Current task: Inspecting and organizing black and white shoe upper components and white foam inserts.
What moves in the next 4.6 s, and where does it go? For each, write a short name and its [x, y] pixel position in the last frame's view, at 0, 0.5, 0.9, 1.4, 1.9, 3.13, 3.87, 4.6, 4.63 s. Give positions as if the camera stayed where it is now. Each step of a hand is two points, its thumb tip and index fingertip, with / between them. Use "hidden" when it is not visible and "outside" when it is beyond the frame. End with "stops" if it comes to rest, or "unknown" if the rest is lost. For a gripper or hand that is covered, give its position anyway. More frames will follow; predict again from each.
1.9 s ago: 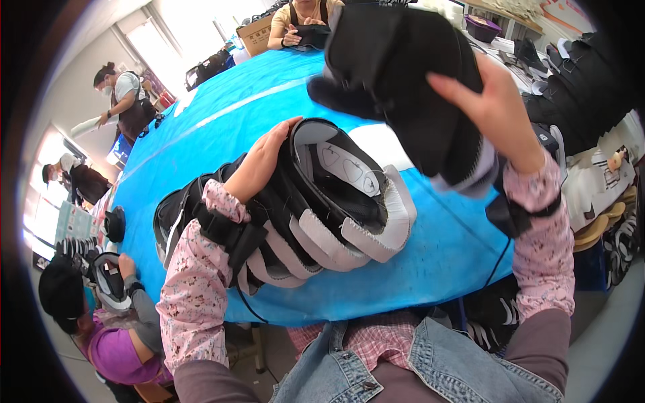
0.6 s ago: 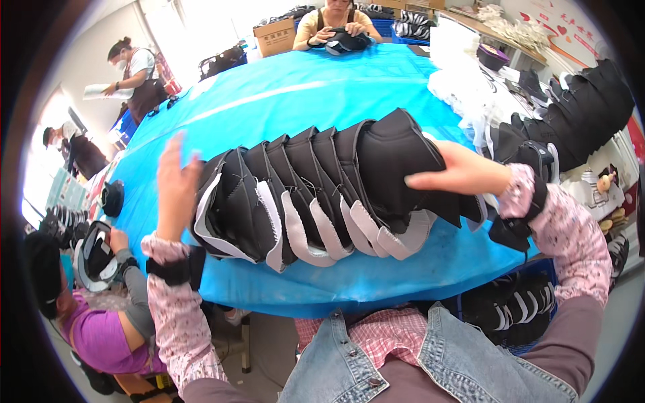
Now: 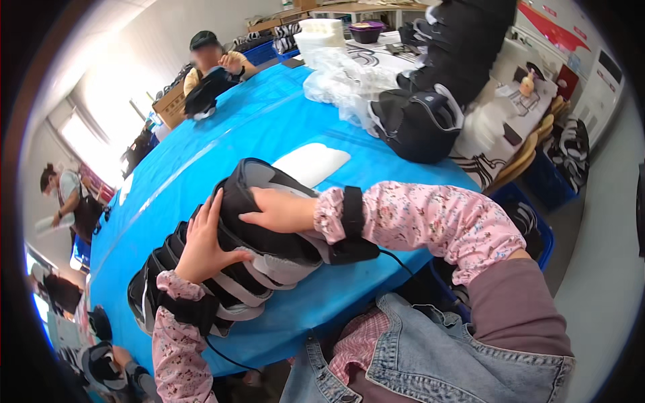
small bunch of black shoe uppers: [415, 123] [415, 123] [413, 123] [416, 101] [270, 103] [349, 205] [336, 198] [356, 191] [355, 193]
left hand: [249, 256]/[220, 188] [241, 244]/[219, 187] [255, 193]/[240, 158] [411, 157]/[397, 141] [235, 160]/[265, 144] [238, 165]/[249, 161] [249, 174]/[256, 167] [143, 289]/[156, 288] [142, 287]/[155, 286]
right hand: [243, 217]/[246, 198] [458, 120]/[466, 106] [429, 155]/[430, 138] [431, 182]/[427, 180] [419, 94]/[425, 19] [333, 160]/[322, 156] [309, 199]/[295, 184] [315, 159]/[315, 169] [314, 163]/[312, 170]

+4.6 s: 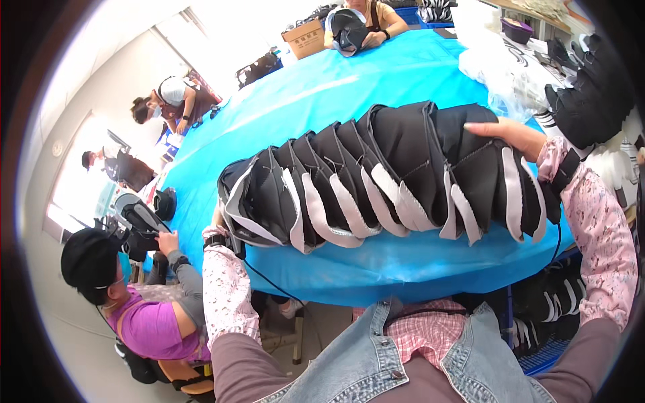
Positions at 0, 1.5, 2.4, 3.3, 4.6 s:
long nested stack of black shoe uppers: [307, 191] [334, 199] [324, 202] [324, 196] [427, 151]
small bunch of black shoe uppers: [405, 165] [431, 183] [423, 160] [419, 166] [577, 179]
small bunch of black shoe uppers: [486, 173] [511, 230] [500, 160] [495, 163] [637, 255]
left hand: [224, 186]/[239, 189] [249, 214]/[229, 195] unknown
right hand: [471, 125]/[461, 132] [522, 208]/[504, 182] [499, 120]/[501, 117] [503, 153]/[511, 136] unknown

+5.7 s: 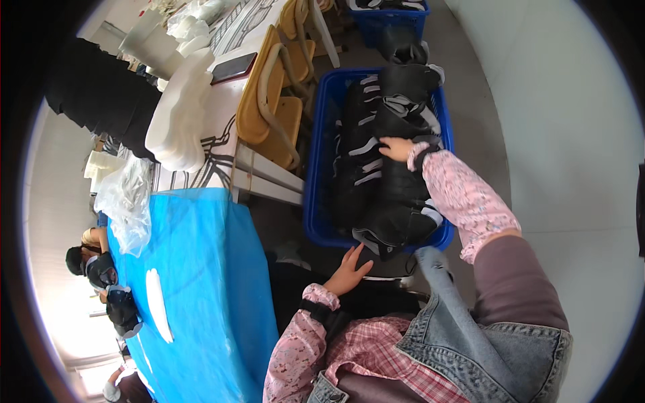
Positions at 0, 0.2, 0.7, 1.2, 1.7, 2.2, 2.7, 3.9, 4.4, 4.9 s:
long nested stack of black shoe uppers: [400, 196] [400, 202] [395, 177] [395, 177] hidden hidden hidden hidden hidden hidden
black shoe upper with grey-white edge: [123, 310] [123, 310] [123, 310] [123, 310] [123, 310] [123, 310] [126, 312] [182, 375] [181, 375] [160, 367]
left hand: [371, 261]/[361, 242] [361, 261]/[358, 247] [341, 260]/[345, 250] [220, 332]/[223, 309] [184, 378]/[183, 360] [171, 354]/[171, 343] [129, 321]/[131, 320] [175, 388]/[161, 385] [164, 383]/[160, 380] [167, 394]/[161, 380]
right hand: [380, 148]/[381, 136] [395, 160]/[397, 146] [396, 233]/[377, 208] [366, 226]/[354, 212] [198, 329]/[194, 329] [180, 331]/[185, 331] [181, 318]/[187, 321] [163, 326]/[166, 323] [163, 341]/[150, 324] [173, 352]/[159, 340]

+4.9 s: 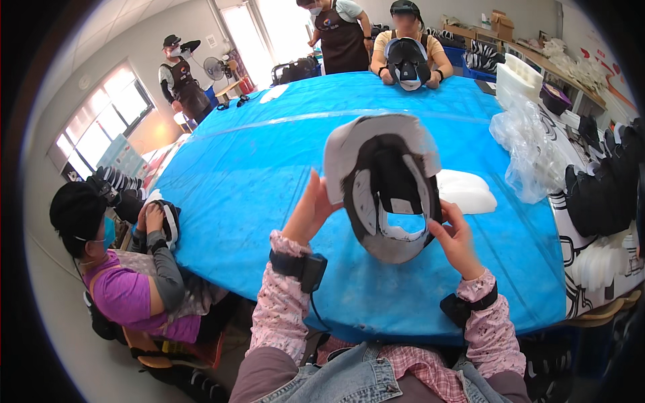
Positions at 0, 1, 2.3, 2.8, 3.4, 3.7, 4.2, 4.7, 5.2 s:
black shoe upper with grey-white edge: [386, 186] [399, 189] [388, 176] [385, 166] [406, 170] [419, 166] [430, 180] [434, 181] [408, 182]
white foam insert: [467, 194] [467, 194] [459, 193] [504, 186] [412, 216] [414, 221] [403, 222] [409, 218] [428, 208]
left hand: [338, 185]/[352, 172] [380, 238]/[366, 202] [356, 198]/[353, 176] [369, 195]/[361, 169] [383, 218]/[388, 203] [394, 212]/[396, 206] [399, 219]/[390, 210] [402, 219]/[404, 184] [350, 384]/[362, 388]
right hand: [424, 227]/[429, 200] [422, 237]/[431, 201] [474, 210]/[490, 201] [495, 207]/[489, 200] [449, 203]/[440, 211] [442, 205]/[431, 211] [395, 227]/[404, 208] [422, 209]/[413, 205] [442, 204]/[435, 194]

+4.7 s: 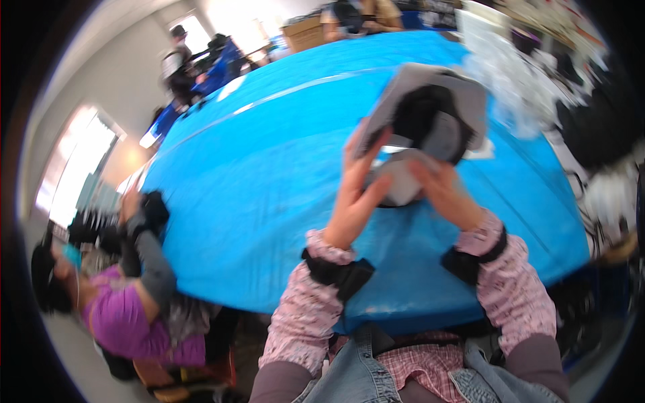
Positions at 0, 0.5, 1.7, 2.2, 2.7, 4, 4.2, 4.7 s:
black shoe upper with grey-white edge: [423, 126] [392, 133] [400, 133] [405, 137] [407, 133] [398, 119] [386, 121] [375, 122]
white foam insert: [403, 173] [426, 157] [426, 155] [431, 158] [423, 159] [389, 171] [375, 163] [363, 165]
left hand: [394, 177]/[388, 135] outside outside outside outside [376, 168]/[376, 149] [366, 161]/[365, 153] [351, 160]/[353, 163]
right hand: [416, 161]/[403, 160] [440, 150]/[427, 142] [436, 152]/[429, 146] [443, 154]/[431, 143] [430, 154]/[425, 144] [407, 148]/[400, 150] [382, 146]/[396, 142] [373, 157]/[388, 153]

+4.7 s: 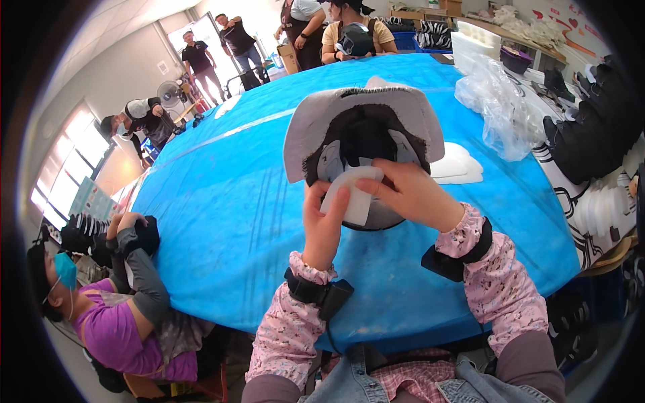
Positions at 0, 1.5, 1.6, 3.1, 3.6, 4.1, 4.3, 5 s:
black shoe upper with grey-white edge: [365, 149] [372, 149] [372, 149] [377, 150] [377, 151] [365, 152] [359, 147] [387, 168]
white foam insert: [353, 191] [346, 178] [346, 179] [366, 191] [366, 191] [369, 197] [368, 194] [385, 196]
left hand: [342, 187]/[343, 189] [328, 180]/[341, 170] [328, 180]/[341, 170] [329, 199]/[343, 159] [335, 197]/[343, 161] [365, 203]/[372, 175] [366, 201]/[372, 172] [367, 200]/[369, 176]
right hand: [362, 184]/[376, 179] [364, 175]/[371, 175] [364, 175]/[371, 176] [366, 187]/[376, 193] [367, 189]/[374, 194] [370, 192]/[374, 193] [371, 191]/[377, 193] [404, 189]/[410, 191]

